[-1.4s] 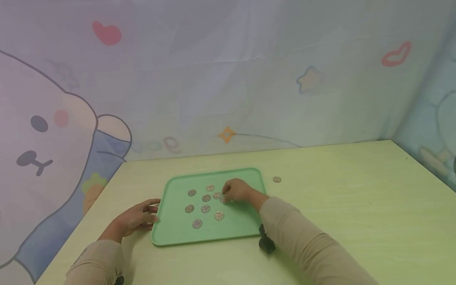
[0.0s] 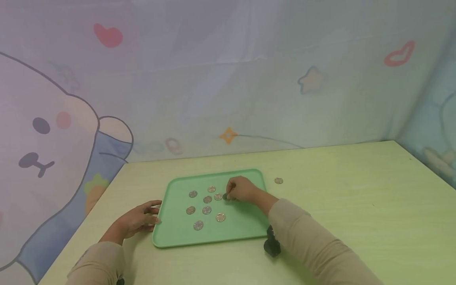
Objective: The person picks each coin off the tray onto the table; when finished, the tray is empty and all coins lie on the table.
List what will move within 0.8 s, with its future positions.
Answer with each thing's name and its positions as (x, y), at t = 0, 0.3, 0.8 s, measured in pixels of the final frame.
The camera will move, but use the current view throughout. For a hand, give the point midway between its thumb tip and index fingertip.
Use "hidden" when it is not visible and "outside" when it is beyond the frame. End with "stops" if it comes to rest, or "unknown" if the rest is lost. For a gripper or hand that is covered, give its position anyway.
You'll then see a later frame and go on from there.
silver-grey coin: (226, 196) (229, 191) (239, 182)
right hand: (227, 192) (230, 187) (238, 178)

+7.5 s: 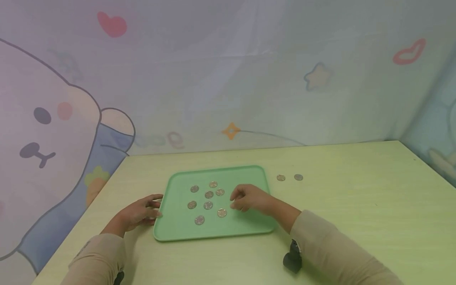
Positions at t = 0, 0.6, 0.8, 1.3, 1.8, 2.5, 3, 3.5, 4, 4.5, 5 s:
shiny pale coin: (222, 213) (222, 213) (222, 213) (221, 213) (222, 214) (224, 212) (230, 198) (240, 187) (257, 180) (276, 176) (295, 170)
right hand: (230, 200) (223, 204) (222, 205) (221, 208) (222, 209) (222, 205) (227, 192) (238, 183) (254, 176) (271, 172) (290, 167)

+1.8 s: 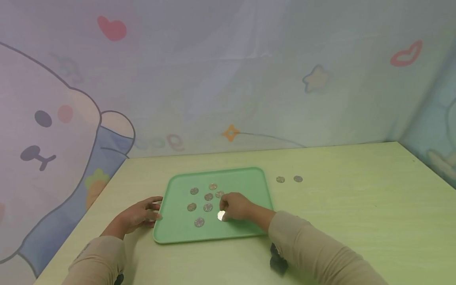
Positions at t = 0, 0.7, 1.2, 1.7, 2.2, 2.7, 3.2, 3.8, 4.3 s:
shiny pale coin: (222, 215) (223, 214) (229, 200) (240, 189) (256, 182) (275, 177) (294, 171) (311, 172) (317, 176)
right hand: (222, 211) (221, 206) (227, 194) (237, 185) (253, 178) (271, 174) (289, 168) (306, 168) (310, 172)

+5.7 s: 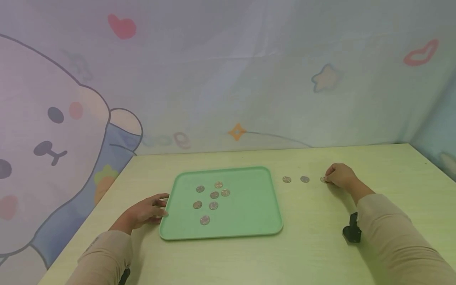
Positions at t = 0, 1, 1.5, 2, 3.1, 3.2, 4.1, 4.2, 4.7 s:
right hand: (317, 175) (300, 168) (280, 170) (261, 174) (230, 182) (229, 182) unknown

